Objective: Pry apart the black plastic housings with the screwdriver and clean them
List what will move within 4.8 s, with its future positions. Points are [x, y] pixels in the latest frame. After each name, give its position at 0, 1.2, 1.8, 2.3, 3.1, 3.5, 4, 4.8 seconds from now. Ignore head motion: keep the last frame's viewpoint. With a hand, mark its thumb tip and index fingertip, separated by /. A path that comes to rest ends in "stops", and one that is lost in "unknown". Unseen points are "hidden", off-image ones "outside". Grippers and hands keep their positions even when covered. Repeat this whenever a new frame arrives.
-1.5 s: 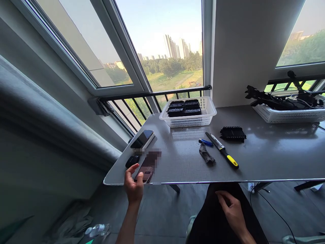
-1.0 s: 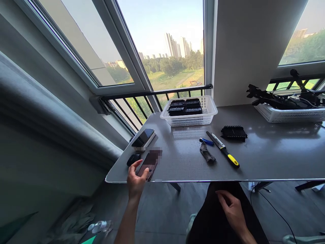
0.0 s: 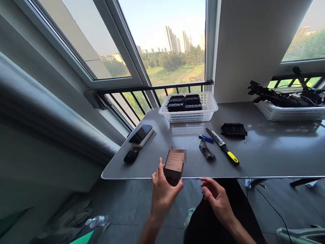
smartphone in a clear case: [174, 167] [207, 180] [208, 180] [208, 180] [207, 179] [208, 178] [208, 176] [208, 175]
left hand: [180, 178]/[160, 158] [213, 196]/[194, 168] [213, 197]/[194, 169] [211, 194]/[193, 169] [189, 181]/[193, 168] [187, 180]/[193, 168] [210, 192]/[194, 169] [213, 197]/[196, 171]
right hand: [204, 188]/[200, 179] [214, 174]/[209, 161] [214, 171]/[209, 161] [218, 165]/[209, 162] [216, 181]/[211, 165] [216, 180]/[211, 164] [217, 177]/[213, 162] [217, 172]/[214, 161]

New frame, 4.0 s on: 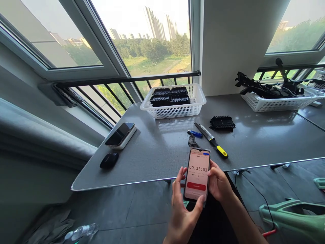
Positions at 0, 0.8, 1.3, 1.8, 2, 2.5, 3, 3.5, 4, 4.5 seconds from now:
smartphone in a clear case: [198, 175] [197, 174] [195, 173] [157, 166] [140, 162] [130, 161] stops
left hand: [200, 192]/[182, 169] [204, 196]/[184, 170] [200, 190]/[177, 167] [165, 177]/[135, 159] [148, 171]/[120, 155] [138, 169]/[110, 155] [134, 169]/[111, 155] [139, 158]/[116, 148] [137, 159]/[112, 150] [138, 157]/[115, 148]
right hand: [206, 175]/[202, 160] [207, 170]/[203, 158] [205, 170]/[199, 159] [202, 170]/[195, 156] [201, 170]/[195, 156] stops

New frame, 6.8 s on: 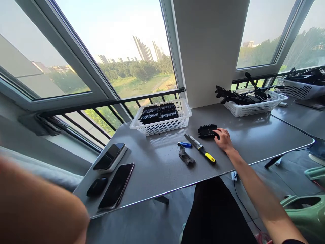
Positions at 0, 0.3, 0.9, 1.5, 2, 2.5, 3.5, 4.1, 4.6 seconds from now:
black plastic housing: [208, 129] [207, 129] [181, 124] [171, 126] [170, 125] [172, 125] [175, 125] [179, 127] [185, 128]
small blue-handled tool: [185, 144] [185, 144] [185, 144] [185, 144] [182, 144] [191, 126] [186, 131] [181, 135] [181, 140]
right hand: [217, 135]/[213, 130] [217, 135]/[212, 132] [193, 132]/[187, 130] [184, 134]/[181, 128] [185, 146]/[183, 145] [188, 128]/[187, 127] unknown

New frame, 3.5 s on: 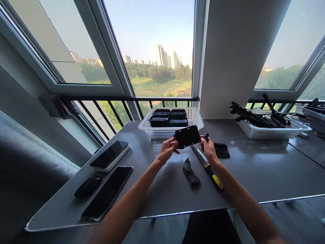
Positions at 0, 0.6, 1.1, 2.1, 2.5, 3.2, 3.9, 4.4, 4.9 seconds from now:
black plastic housing: [187, 137] [192, 140] [198, 143] [195, 142] [193, 141] [197, 142] [190, 135] [194, 144] [190, 142]
small blue-handled tool: [197, 145] [193, 149] [191, 155] [197, 151] [204, 146] [195, 153] [202, 146] [207, 141] [203, 139]
left hand: [180, 142]/[181, 138] [184, 146]/[185, 140] [188, 149]/[188, 143] [186, 148]/[185, 142] [184, 146]/[183, 140] [187, 149]/[187, 143] [184, 144]/[180, 137] [187, 145]/[185, 141] [186, 146]/[184, 141]

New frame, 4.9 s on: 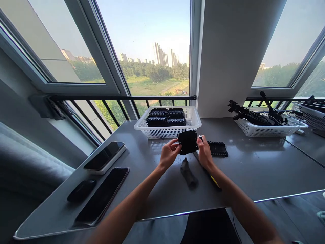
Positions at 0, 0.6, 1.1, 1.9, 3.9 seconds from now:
small blue-handled tool: [201, 139] [193, 151] [195, 152] [195, 150] [203, 139]
right hand: [197, 140]/[197, 144] [193, 144]/[191, 150] [194, 146]/[194, 150] [196, 144]/[195, 148] [198, 138]/[199, 142]

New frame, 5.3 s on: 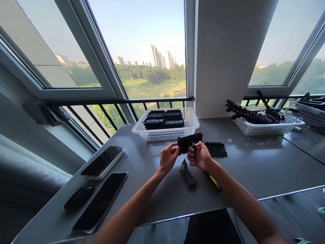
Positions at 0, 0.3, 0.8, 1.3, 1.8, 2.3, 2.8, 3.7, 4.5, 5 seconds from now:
black plastic housing: [190, 142] [189, 142] [191, 142] [184, 140] [186, 143] [187, 146] [186, 144] [189, 144] [183, 143] [182, 143]
small blue-handled tool: [194, 151] [201, 145] [194, 153] [193, 146] [200, 143] [199, 144] [192, 151] [195, 151] [195, 144] [201, 143]
left hand: [183, 147]/[181, 145] [182, 147]/[180, 144] [183, 148]/[182, 146] [179, 146]/[175, 143] [184, 149]/[178, 145] [183, 148]/[182, 144] [183, 149]/[181, 143] [185, 152]/[183, 145] [181, 146]/[178, 143] [175, 142]/[174, 141]
right hand: [195, 145]/[194, 150] [202, 140]/[202, 145] [194, 145]/[194, 151] [184, 149]/[190, 150] [192, 145]/[197, 144] [195, 145]/[198, 144] [190, 143]/[189, 151] [195, 145]/[194, 150] [190, 145]/[193, 149] [192, 143]/[191, 142]

